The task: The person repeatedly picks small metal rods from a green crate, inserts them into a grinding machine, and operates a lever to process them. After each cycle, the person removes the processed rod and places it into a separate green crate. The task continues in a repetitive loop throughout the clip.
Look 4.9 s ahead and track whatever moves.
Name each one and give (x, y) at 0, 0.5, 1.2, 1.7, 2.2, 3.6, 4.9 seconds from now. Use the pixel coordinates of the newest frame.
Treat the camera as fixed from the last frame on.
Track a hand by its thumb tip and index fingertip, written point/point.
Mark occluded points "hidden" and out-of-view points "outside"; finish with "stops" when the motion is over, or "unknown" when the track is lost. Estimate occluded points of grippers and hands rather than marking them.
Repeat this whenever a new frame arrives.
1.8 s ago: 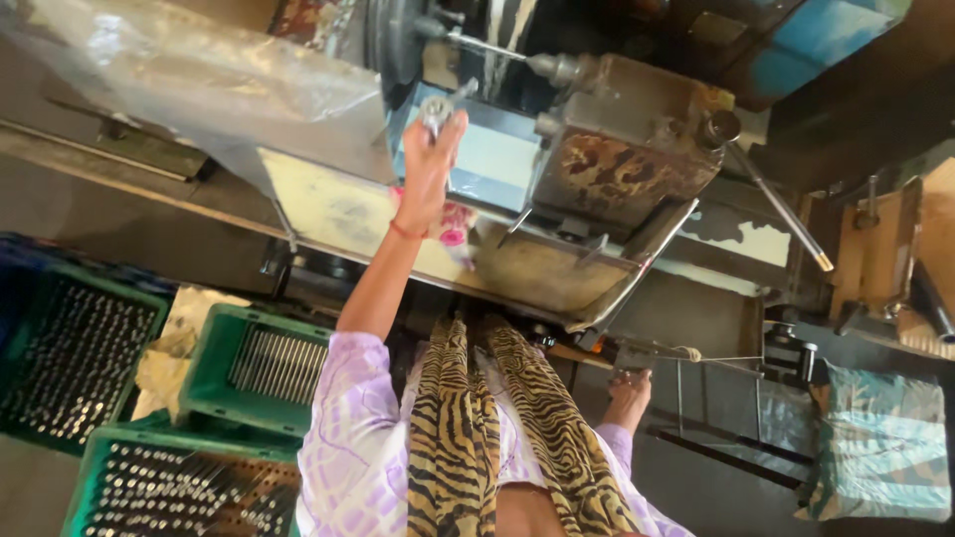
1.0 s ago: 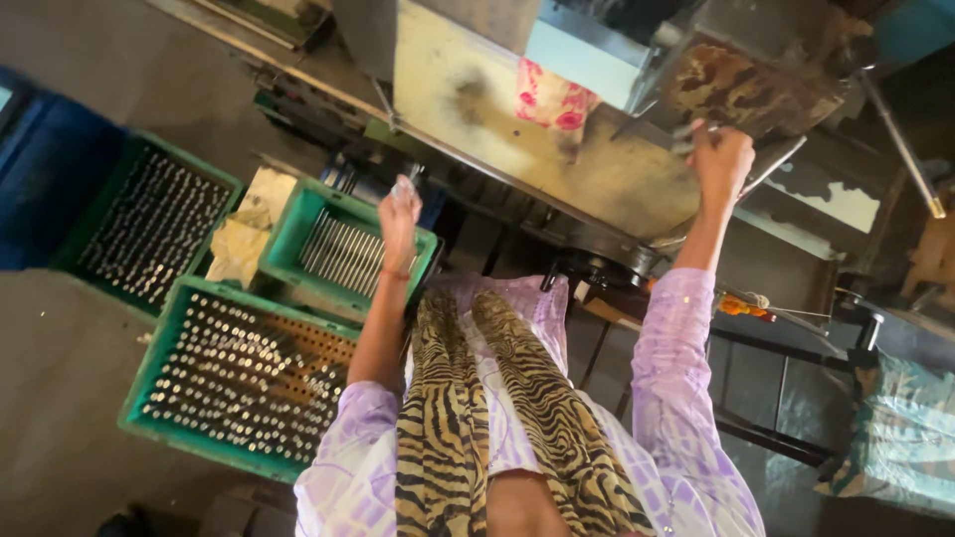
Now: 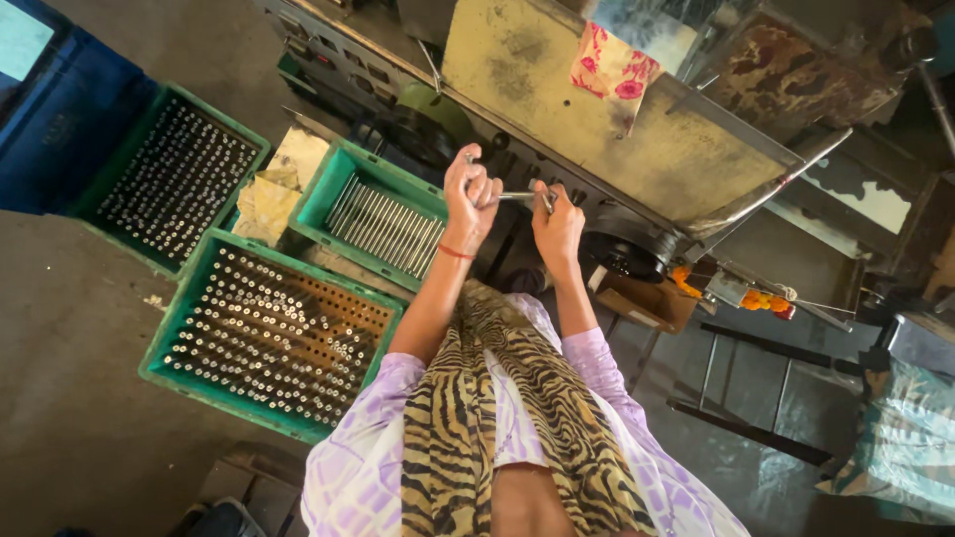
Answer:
metal ring clamp with handle: (469, 176) (419, 149) (424, 195) (417, 208) (440, 168) (538, 233) (491, 236)
small steel rod: (507, 195) (468, 154) (415, 197) (409, 213) (428, 209) hidden hidden
metal measuring gauge: (545, 195) (668, 156) (731, 114) stops
left hand: (473, 164)/(476, 154) (420, 125)/(426, 118) (437, 176)/(434, 202) (428, 191)/(413, 216) (442, 193)/(439, 209) (337, 313)/(333, 310) (300, 401)/(262, 419)
right hand: (537, 184)/(543, 197) (651, 135)/(655, 138) (451, 187)/(448, 204) (447, 183)/(434, 192) (460, 162)/(463, 156) (550, 244)/(555, 238) (505, 243)/(507, 236)

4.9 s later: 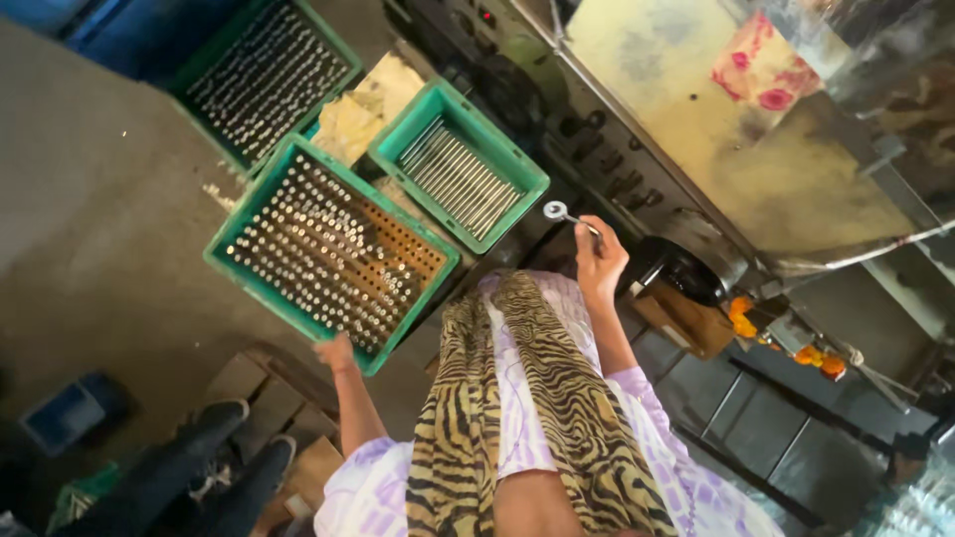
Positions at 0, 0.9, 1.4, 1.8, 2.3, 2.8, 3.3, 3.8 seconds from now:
metal ring clamp with handle: (567, 216) (628, 218) (613, 252) (620, 250) (633, 231) (682, 253) (676, 244) (627, 229)
green crate with perforated rod rack: (331, 254) (330, 242) (334, 252) (346, 240) stops
left hand: (336, 324)/(299, 331) (349, 150)/(302, 138) (309, 136)/(282, 145) (341, 134)/(313, 120) (411, 256)/(403, 257) (407, 256)/(403, 258) (414, 264)/(412, 269) (449, 274)/(446, 273)
right hand: (580, 227)/(583, 221) (637, 230)/(642, 225) (618, 265)/(623, 261) (627, 261)/(632, 260) (642, 242)/(645, 238) (689, 267)/(695, 261) (683, 258)/(689, 251) (635, 244)/(642, 238)

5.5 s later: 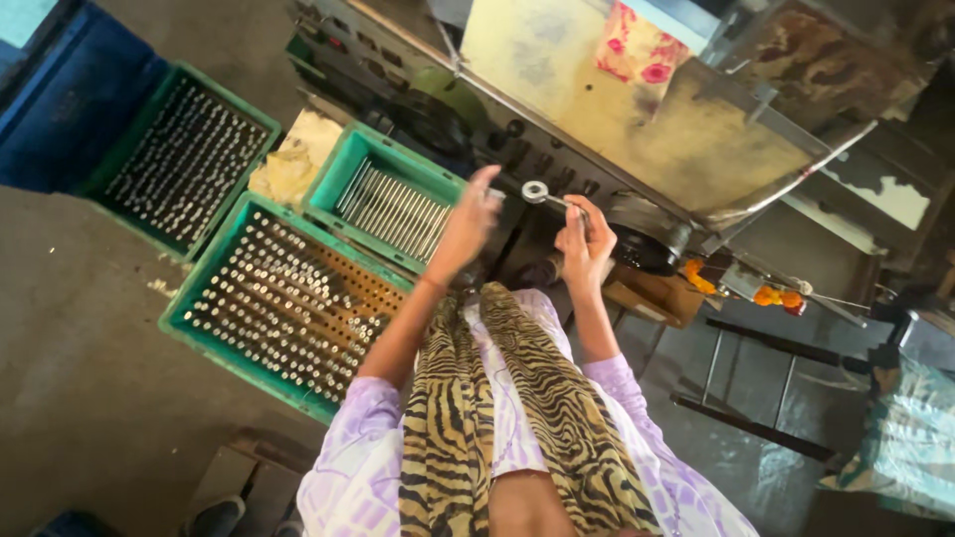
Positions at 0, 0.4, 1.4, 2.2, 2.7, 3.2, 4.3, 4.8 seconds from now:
metal ring clamp with handle: (546, 197) (578, 203) (595, 218) (640, 181) (769, 37) outside outside outside
small steel rod: (491, 192) (557, 203) (573, 217) (611, 190) (694, 109) outside outside outside
left hand: (490, 196)/(490, 173) (573, 204)/(572, 182) (610, 225)/(600, 213) (652, 184)/(642, 182) (803, 40)/(793, 43) outside outside outside
right hand: (571, 210)/(567, 200) (610, 221)/(603, 211) (612, 239)/(618, 235) (664, 231)/(661, 231) (828, 115)/(834, 142) outside outside (762, 269)/(745, 274)

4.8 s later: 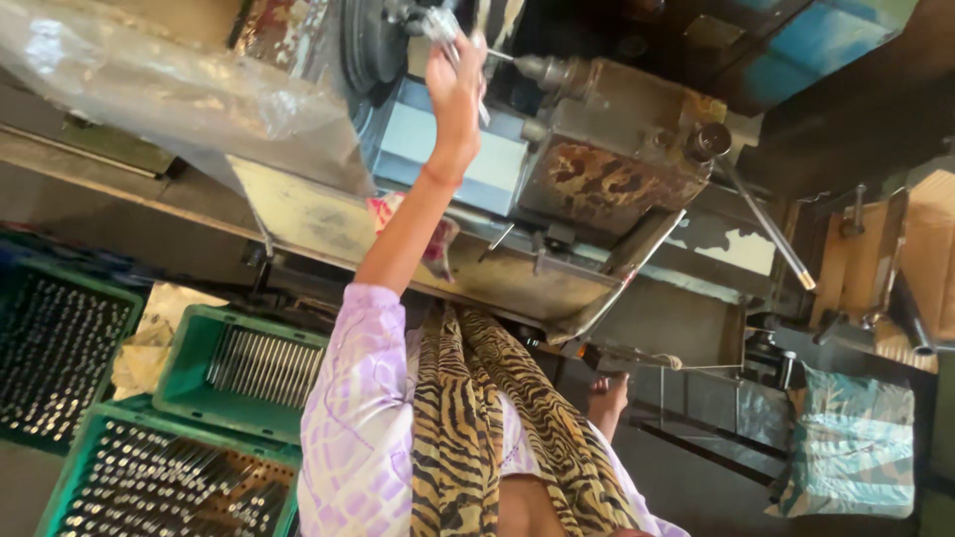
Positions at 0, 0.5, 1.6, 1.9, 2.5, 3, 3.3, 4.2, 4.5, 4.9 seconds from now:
metal ring clamp with handle: (442, 25) (320, 268) (284, 361) (288, 367) (275, 377) (217, 354) (266, 344) (242, 403) (250, 391) (354, 348)
small steel rod: (467, 82) (333, 300) (303, 384) (299, 384) (307, 391) (258, 383) (256, 365) (228, 420) (239, 404) (299, 407)
metal measuring gauge: (537, 251) (537, 251) (323, 378) (325, 382) (355, 368) (574, 256) (543, 277) stops
left hand: (476, 38)/(469, 48) (346, 254)/(351, 267) (285, 354)/(284, 336) (294, 365)/(294, 351) (254, 361)/(267, 345) (220, 341)/(223, 332) (284, 338)/(275, 344) (243, 379)/(249, 407) (261, 369)/(271, 379) (317, 399)/(317, 395)
right hand: (631, 353)/(622, 355) (625, 313)/(632, 313) (321, 363)/(333, 367) (319, 366)/(332, 373) (356, 357)/(363, 358) (566, 216)/(584, 232) (495, 260)/(500, 259) (268, 385)/(267, 381) (260, 389)/(261, 378) (373, 358)/(380, 343)

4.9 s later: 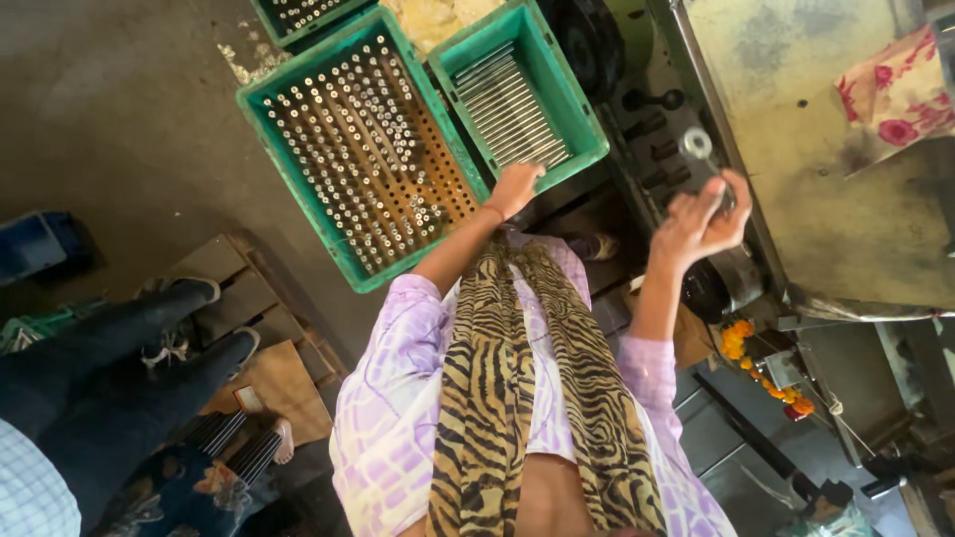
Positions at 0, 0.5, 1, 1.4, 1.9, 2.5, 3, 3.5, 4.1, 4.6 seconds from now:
metal ring clamp with handle: (703, 157) (678, 220) (631, 194) (642, 161) (639, 200) (665, 178) (637, 219) (681, 193) (724, 216) (823, 205)
small steel rod: hidden hidden (449, 156) (595, 193) (627, 199) (616, 206) (629, 222) (666, 187) (658, 226) (759, 206)
left hand: (546, 175)/(549, 172) (427, 170)/(428, 173) (441, 129)/(452, 131) (627, 170)/(641, 150) (631, 222)/(636, 198) (655, 180)/(662, 166) (638, 242)/(635, 224) (701, 207)/(691, 196) (740, 224)/(730, 218) (852, 219)/(832, 211)
right hand: (716, 180)/(721, 173) (686, 237)/(692, 234) (641, 212)/(646, 206) (666, 189)/(666, 178) (674, 195)/(645, 217) (683, 194)/(688, 190) (680, 214)/(651, 236) (693, 227)/(697, 225) (709, 261)/(696, 265) (804, 252)/(784, 263)

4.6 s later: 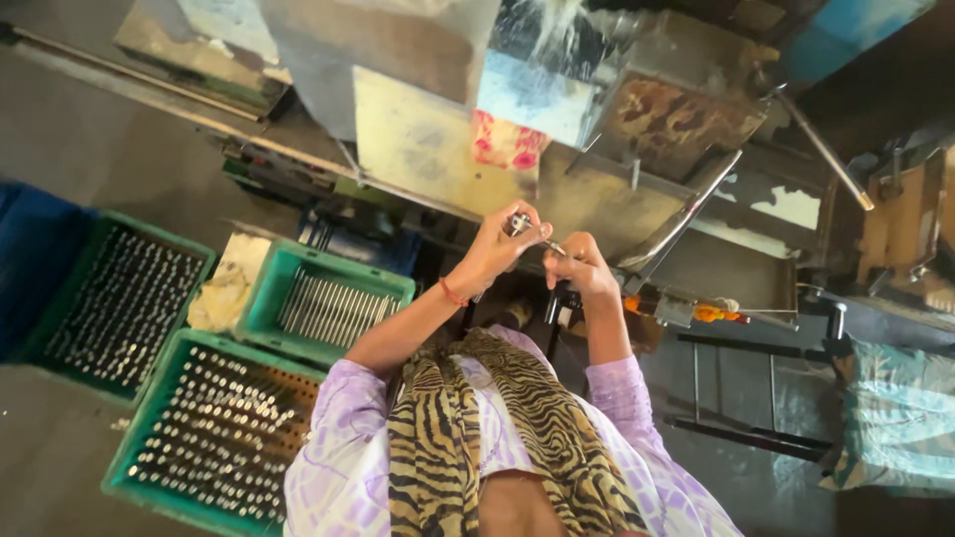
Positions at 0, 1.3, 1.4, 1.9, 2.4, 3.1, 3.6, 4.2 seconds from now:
metal ring clamp with handle: hidden (535, 2) outside (534, 3) (511, 3) (509, 2) outside (379, 234)
metal ring clamp with handle: (528, 231) (548, 17) outside (545, 0) outside outside hidden hidden
small steel rod: hidden (556, 35) (562, 32) (555, 31) (538, 19) (540, 12) (549, 14) (359, 259)
small steel rod: (495, 263) (557, 55) (571, 30) (565, 29) (549, 14) (551, 7) outside hidden
long steel machine lever: (824, 148) (805, 155) (805, 156) (806, 160) (804, 162) (801, 168) (819, 177) hidden
left hand: (547, 228)/(535, 232) outside outside outside outside outside outside (398, 227)/(376, 233)
right hand: (549, 264)/(551, 277) (870, 171)/(853, 197) (870, 173)/(855, 196) (871, 174)/(854, 198) (872, 174)/(858, 197) (854, 179)/(846, 201) (723, 312)/(707, 317) (563, 314)/(575, 278)

